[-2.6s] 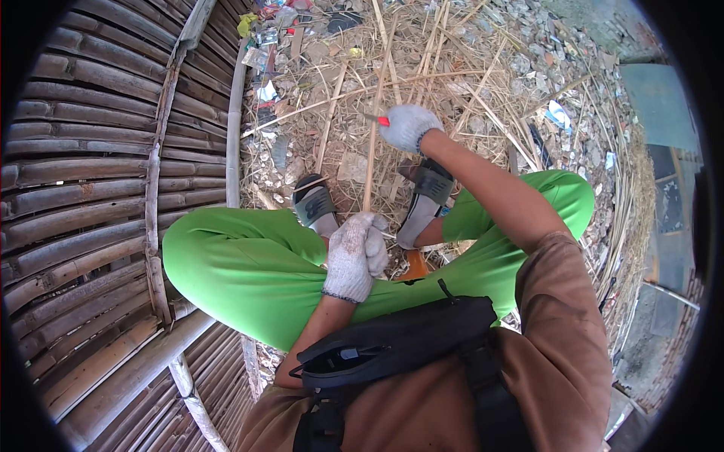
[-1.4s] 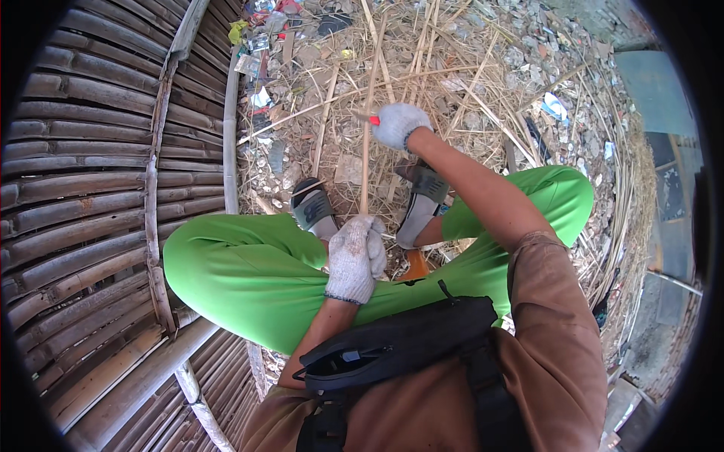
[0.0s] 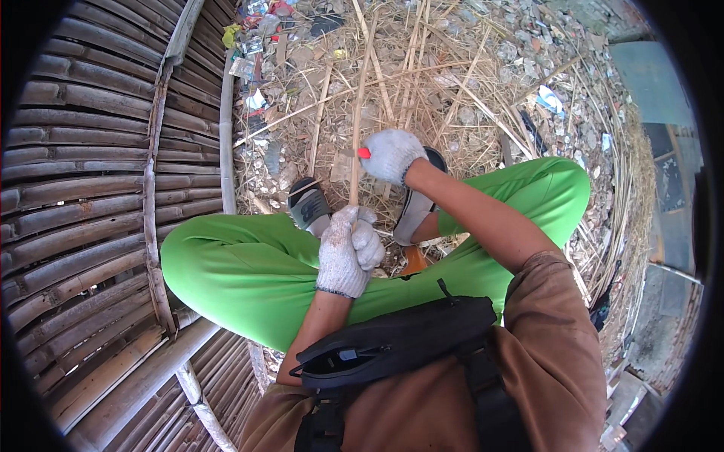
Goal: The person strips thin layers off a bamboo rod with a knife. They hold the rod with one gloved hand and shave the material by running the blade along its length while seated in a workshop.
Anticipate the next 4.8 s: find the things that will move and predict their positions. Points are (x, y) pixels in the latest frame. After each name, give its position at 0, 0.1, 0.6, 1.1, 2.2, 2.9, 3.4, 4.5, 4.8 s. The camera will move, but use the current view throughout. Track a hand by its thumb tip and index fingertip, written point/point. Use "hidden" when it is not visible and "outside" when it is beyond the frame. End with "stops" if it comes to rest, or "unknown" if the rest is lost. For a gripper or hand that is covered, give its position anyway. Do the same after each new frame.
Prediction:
long bamboo strip: (356, 127) (359, 121) (363, 115) (378, 129) (348, 147) (357, 148) (360, 146) (356, 133) (369, 136)
red-handled knife: (364, 153) (365, 136) (390, 106) (394, 135) (392, 104) (358, 195) (370, 134) (364, 151) (369, 198)
left hand: (350, 208)/(368, 217) (353, 210)/(372, 219) (353, 212)/(378, 216) (373, 220)/(382, 224) (323, 216)/(341, 220) (342, 216)/(349, 218) (345, 216)/(351, 219) (340, 215)/(341, 213) (358, 217)/(351, 221)
right hand: (366, 158)/(375, 158) (368, 141)/(377, 140) (374, 112)/(385, 128) (388, 92)/(381, 110) (386, 109)/(394, 115) (360, 201)/(373, 200) (370, 141)/(379, 138) (366, 154)/(379, 153) (375, 208)/(385, 201)

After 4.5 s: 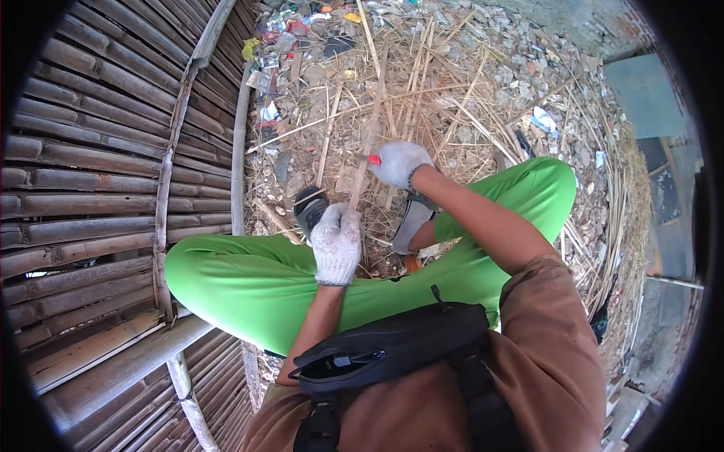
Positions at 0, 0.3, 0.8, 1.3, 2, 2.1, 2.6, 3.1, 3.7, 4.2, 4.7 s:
long bamboo strip: (370, 138) (382, 141) (381, 141) (379, 141) (380, 144) (374, 146) (365, 149) (379, 126) (366, 136) (363, 132) (371, 131)
red-handled knife: (374, 159) (378, 200) (397, 150) (397, 128) (398, 109) (392, 110) (428, 98) (382, 126) (376, 193) (370, 186) (376, 167)
left hand: (351, 211)/(351, 210) (367, 214)/(361, 217) (372, 217)/(364, 222) (365, 212)/(359, 215) (362, 209)/(355, 210) (360, 212)/(357, 212) (341, 210)/(350, 212) (368, 193)/(380, 194) (366, 203)/(372, 209) (362, 202)/(365, 207) (367, 208)/(374, 214)
right hand: (377, 162)/(388, 162) (383, 208)/(392, 204) (400, 157)/(408, 155) (394, 134)/(403, 138) (380, 114)/(385, 129) (377, 115)/(384, 128) (417, 99)/(426, 101) (380, 127)/(387, 127) (379, 200)/(387, 197) (375, 191)/(379, 187) (380, 171)/(386, 169)

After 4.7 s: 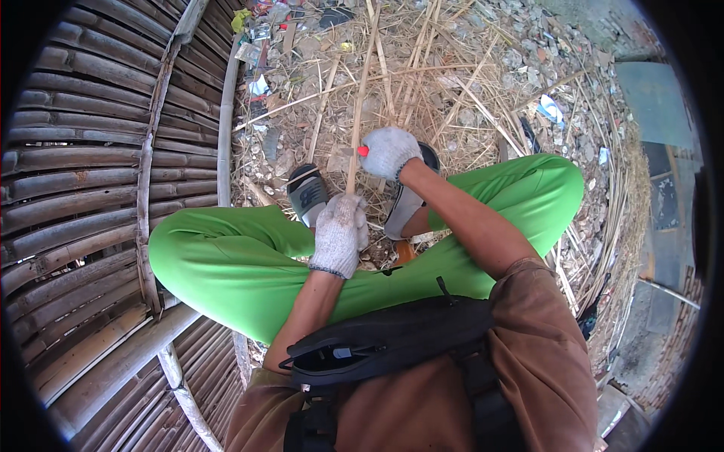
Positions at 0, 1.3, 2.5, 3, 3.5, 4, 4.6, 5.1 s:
long bamboo strip: (358, 113) (361, 125) (362, 126) (360, 124) (362, 122) (360, 128) (355, 124) (356, 123)
red-handled knife: (363, 150) (378, 159) (372, 189) (370, 174) (374, 160) (373, 116) (370, 146) (367, 184)
right hand: (368, 155)/(374, 152) (375, 166)/(386, 167) (377, 196)/(385, 192) (373, 182)/(382, 179) (376, 168)/(385, 166) (379, 125)/(386, 122) (375, 156)/(384, 154) (374, 192)/(382, 188)

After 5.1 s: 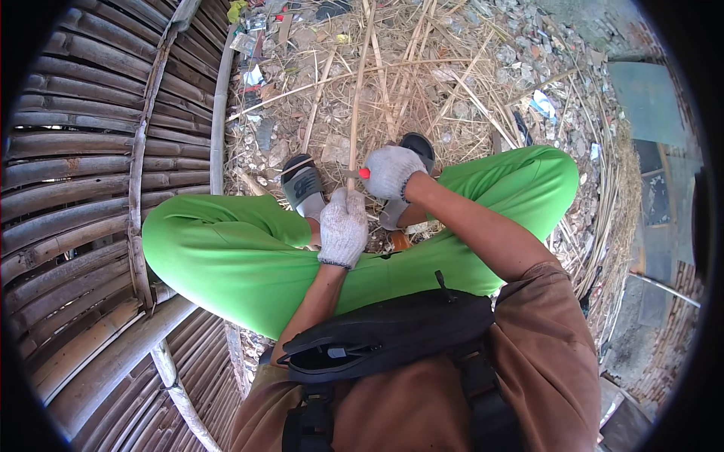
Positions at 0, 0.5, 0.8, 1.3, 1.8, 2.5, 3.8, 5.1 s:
long bamboo strip: (355, 111) (352, 110) (351, 108) (354, 108) (363, 108) (372, 108) (369, 106) (376, 104)
red-handled knife: (364, 173) (358, 167) (355, 150) (359, 135) (373, 92) (400, 91) (375, 174) (417, 100)
left hand: (357, 194)/(353, 198) (350, 193)/(353, 198) (352, 192)/(354, 195) (356, 191)/(353, 195) (365, 200)/(361, 200) (361, 190)/(374, 196) (361, 190)/(368, 194) (369, 192)/(377, 196)
right hand: (372, 180)/(380, 177) (368, 173)/(373, 168) (364, 156)/(370, 153) (365, 141)/(368, 137) (379, 102)/(386, 100) (381, 94)/(396, 114) (373, 179)/(383, 179) (407, 101)/(418, 108)

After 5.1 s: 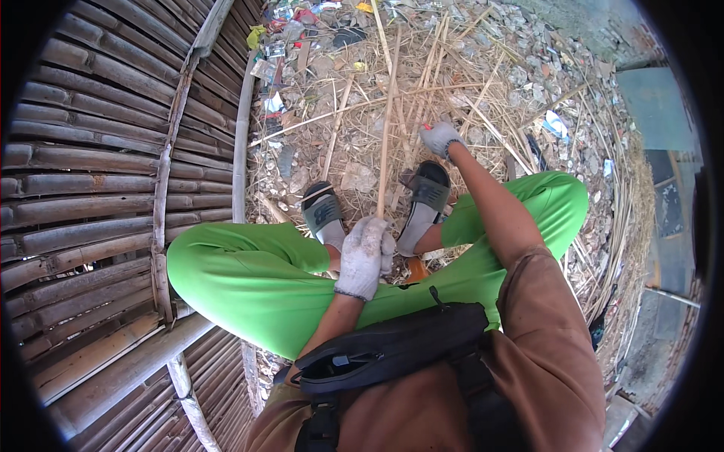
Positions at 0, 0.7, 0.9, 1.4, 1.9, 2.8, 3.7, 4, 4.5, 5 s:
long bamboo strip: (386, 136) (377, 139) (376, 138) (378, 144) (372, 145) (375, 147) (375, 134) (377, 146) (373, 141) (370, 138)
red-handled knife: (427, 127) (382, 200) (381, 188) (391, 131) (391, 143) (389, 138) (385, 171) (393, 138) (381, 206) (383, 161)
left hand: (381, 222)/(390, 226) (367, 220)/(378, 225) (368, 218)/(379, 224) (369, 222)/(384, 228) (365, 216)/(378, 220) (370, 222)/(381, 228) (374, 222)/(381, 226) (377, 224)/(384, 228) (374, 222)/(382, 226) (376, 223)/(374, 232)
right hand: (417, 129)/(428, 135) (385, 206)/(394, 204) (385, 192)/(394, 190) (394, 140)/(401, 139) (386, 147)/(395, 154) (391, 146)/(400, 144) (389, 178)/(398, 175) (394, 146)/(402, 145) (386, 207)/(396, 206) (393, 163)/(400, 160)

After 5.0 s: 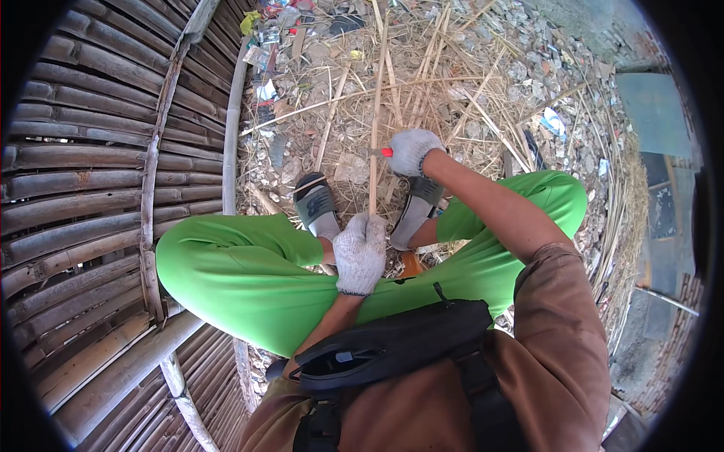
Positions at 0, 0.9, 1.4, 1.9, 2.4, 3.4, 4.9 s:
long bamboo strip: (376, 129) (383, 131) (378, 135) (377, 126) (377, 135) (389, 126) outside
red-handled knife: (386, 153) (393, 156) (384, 121) (383, 189) (392, 110) (422, 98) (576, 39)
left hand: (378, 217)/(375, 226) (384, 219)/(379, 226) (382, 217)/(375, 219) (376, 217)/(380, 222) (378, 223)/(375, 224) (368, 212)/(382, 218) (535, 30)/(505, 4)
right hand: (396, 155)/(404, 152) (401, 163)/(409, 161) (392, 129)/(397, 124) (388, 193)/(398, 189) (397, 116)/(407, 115) (403, 97)/(400, 112) (554, 1)/outside

